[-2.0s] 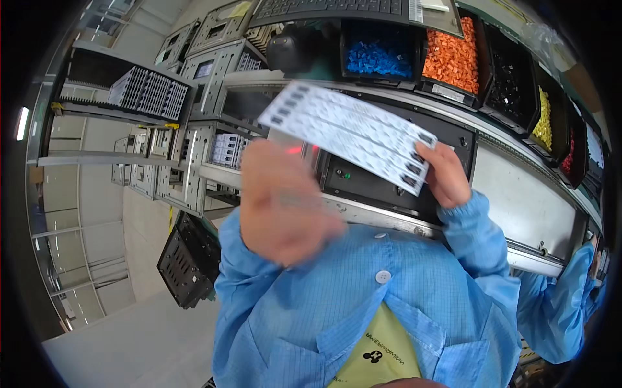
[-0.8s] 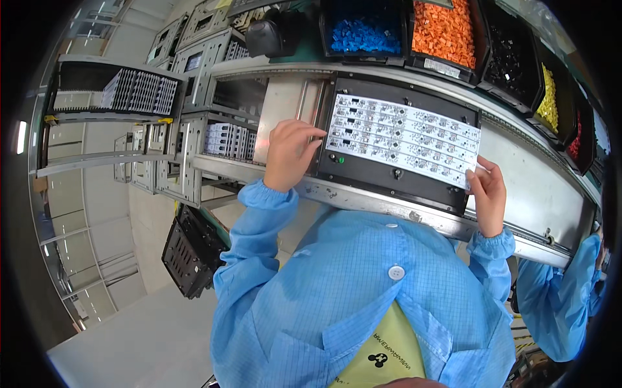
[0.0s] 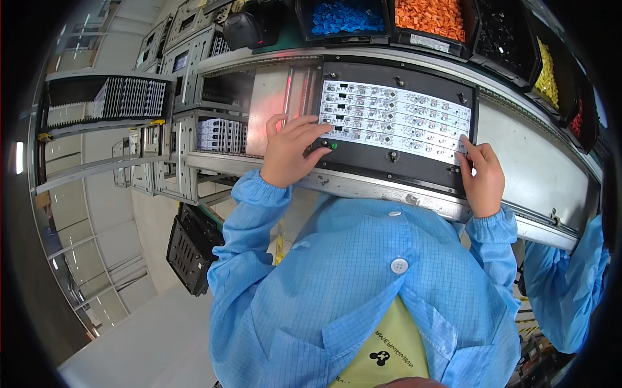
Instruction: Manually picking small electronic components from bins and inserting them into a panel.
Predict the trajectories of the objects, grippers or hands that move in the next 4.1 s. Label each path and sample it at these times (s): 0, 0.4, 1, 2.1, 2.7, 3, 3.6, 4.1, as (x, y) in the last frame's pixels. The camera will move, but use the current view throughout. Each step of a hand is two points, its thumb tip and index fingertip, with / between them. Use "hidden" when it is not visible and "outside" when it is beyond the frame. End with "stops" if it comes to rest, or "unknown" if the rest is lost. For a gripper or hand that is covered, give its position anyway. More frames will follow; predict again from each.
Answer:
left hand: (325, 150)/(329, 129) (327, 140)/(331, 127) (332, 147)/(334, 139) outside outside outside (378, 73)/(381, 65) (396, 102)/(399, 91)
right hand: (464, 156)/(464, 137) (465, 160)/(465, 139) (465, 161)/(465, 140) (463, 158)/(467, 141) (463, 156)/(466, 141) (464, 155)/(467, 141) (481, 121)/(482, 103) (468, 113)/(462, 107)

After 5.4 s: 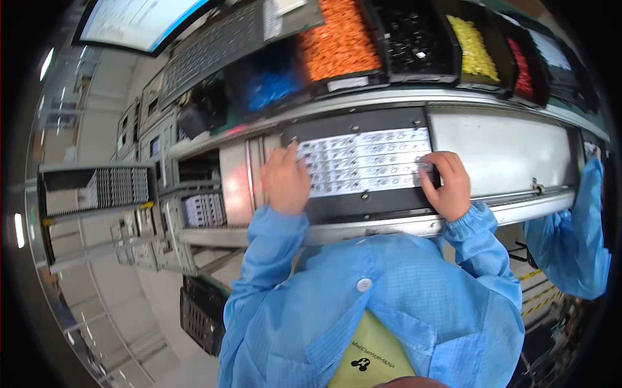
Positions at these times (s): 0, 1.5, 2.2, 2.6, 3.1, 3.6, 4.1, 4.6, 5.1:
small yellow component: hidden hidden hidden (359, 140) (381, 133) (389, 132) stops
small yellow component: hidden hidden hidden (413, 117) (415, 123) (413, 122) (410, 124) (390, 145) (389, 146)
small yellow component: hidden hidden (371, 125) (371, 125) (371, 125) (372, 125) (372, 125) (373, 126) (381, 145)
left hand: (303, 164)/(296, 146) (282, 165)/(272, 134) (354, 136)/(356, 130) (353, 145)/(357, 139) (372, 140)/(373, 139) (380, 133)/(382, 133) (375, 138)/(377, 141) (369, 129)/(369, 122) (373, 146)/(374, 143)
right hand: (427, 172)/(429, 161) (477, 53)/(464, 44) (389, 117)/(387, 110) (410, 124)/(403, 118) (411, 128)/(403, 121) (408, 127)/(400, 118) (406, 129)/(402, 121) (391, 147)/(392, 142) (395, 146)/(392, 140)

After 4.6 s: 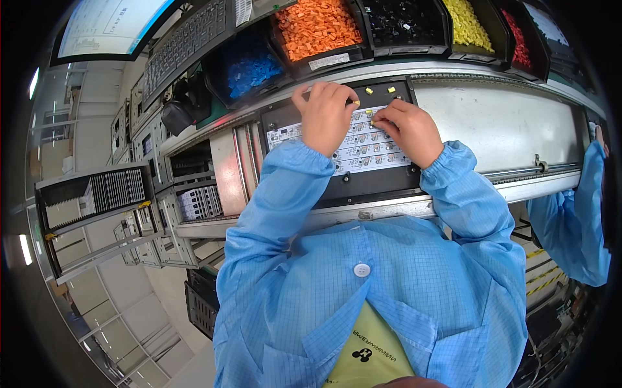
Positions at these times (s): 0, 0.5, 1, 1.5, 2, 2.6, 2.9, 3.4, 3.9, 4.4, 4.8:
small yellow component: (357, 103) (364, 122) (373, 127) (382, 133) stops
small yellow component: (368, 90) (368, 90) (368, 90) (374, 116) (379, 144) (382, 144) stops
small yellow component: hidden hidden hidden hidden (400, 106) (399, 107) (391, 141) (386, 155) stops
left hand: (355, 107)/(354, 99) (359, 124)/(360, 121) (371, 133)/(373, 134) (369, 91)/(370, 89) (375, 147)/(374, 144) (376, 145)/(379, 146) (372, 151)/(381, 149) (366, 157)/(372, 143) (375, 206)/(383, 195) (359, 131)/(375, 121) (388, 34)/(401, 28)
right hand: (379, 124)/(380, 119) (384, 123)/(380, 117) (411, 93)/(400, 84) (409, 93)/(392, 89) (399, 110)/(393, 102) (404, 105)/(395, 99) (399, 143)/(398, 138) (395, 158)/(394, 154) (403, 91)/(412, 86) (522, 40)/(524, 37) (501, 38)/(502, 35)

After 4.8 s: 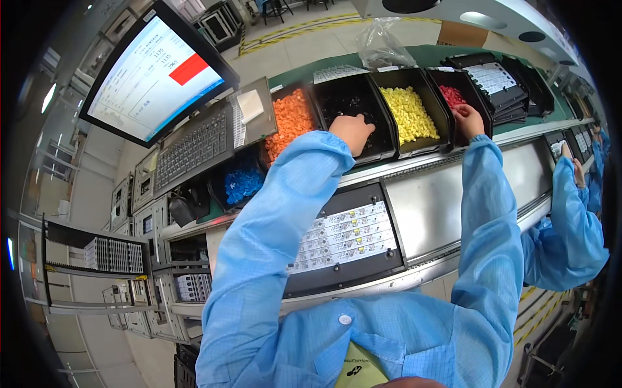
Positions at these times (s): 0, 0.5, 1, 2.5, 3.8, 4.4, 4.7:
small black component: hidden hidden hidden (321, 215) (329, 216) (335, 216) (335, 216)
small red component: hidden hidden hidden (369, 200) (350, 208) (347, 211) (347, 212)
left hand: (353, 141)/(364, 133) (353, 116)/(354, 112) (334, 122)/(345, 129) (325, 218)/(324, 216) (328, 224)/(331, 219) (319, 222)/(319, 217) (318, 223)/(319, 218)
right hand: (451, 111)/(452, 107) (456, 103)/(450, 99) (418, 164)/(409, 161) (373, 199)/(362, 195) (360, 207)/(358, 202) stops

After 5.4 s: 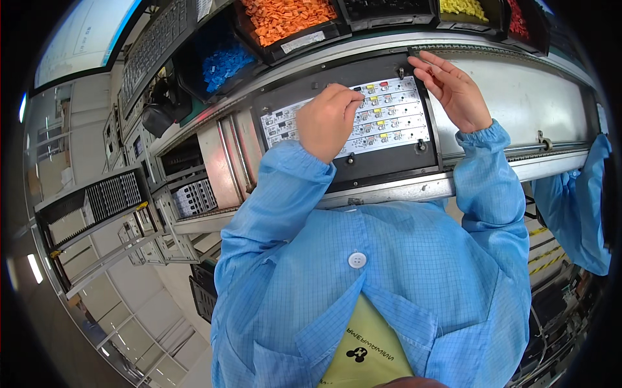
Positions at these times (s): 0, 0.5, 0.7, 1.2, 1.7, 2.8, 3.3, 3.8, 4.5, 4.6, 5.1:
small black component: hidden hidden hidden (346, 103) (371, 110) (375, 110) (378, 109) (379, 110) (370, 111) (369, 111) (363, 112)
small black component: hidden hidden hidden hidden hidden hidden hidden hidden (339, 119) (342, 119) (354, 122)
small red component: hidden (426, 72) (422, 72) (412, 74) (419, 71) (399, 93) (400, 94) (386, 98) stops
small red component: hidden hidden hidden hidden hidden hidden hidden hidden (421, 73) (416, 79) (387, 110)
left hand: (358, 102)/(359, 98) (312, 90)/(311, 80) (316, 90)/(312, 79) (345, 112)/(348, 101) (368, 115)/(370, 106) (369, 114)/(374, 112) (370, 113)/(376, 111) (372, 115)/(378, 114) (340, 113)/(349, 93) (341, 115)/(352, 97) (347, 121)/(355, 116)
right hand: (436, 69)/(420, 55) (433, 65)/(415, 58) (431, 62)/(409, 61) (423, 68)/(407, 71) (425, 68)/(413, 62) (406, 93)/(403, 85) (408, 94)/(406, 87) (437, 73)/(430, 58) (429, 69)/(407, 60) (420, 74)/(401, 67) (397, 111)/(393, 103)

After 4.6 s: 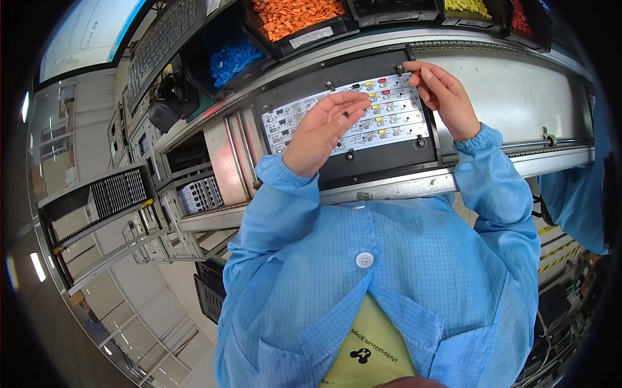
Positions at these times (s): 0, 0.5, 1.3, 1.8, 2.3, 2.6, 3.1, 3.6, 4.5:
small black component: (346, 114) (358, 117) (366, 117) (372, 122) hidden hidden hidden hidden hidden
small red component: (418, 74) (391, 105) (398, 103) stops
left hand: (345, 110)/(356, 93) (351, 117)/(359, 112) (361, 121)/(364, 114) (369, 123)/(369, 119) (368, 140)/(373, 123) (370, 142)/(376, 124) (374, 145)/(378, 124) (374, 142)/(380, 124) (369, 121)/(373, 106)
right hand: (422, 70)/(404, 64) (400, 107)/(396, 99) (408, 101)/(403, 94) (441, 69)/(427, 57) (416, 82)/(404, 75) (396, 108)/(386, 94) (401, 100)/(392, 89) (407, 97)/(397, 81) (425, 66)/(413, 53)

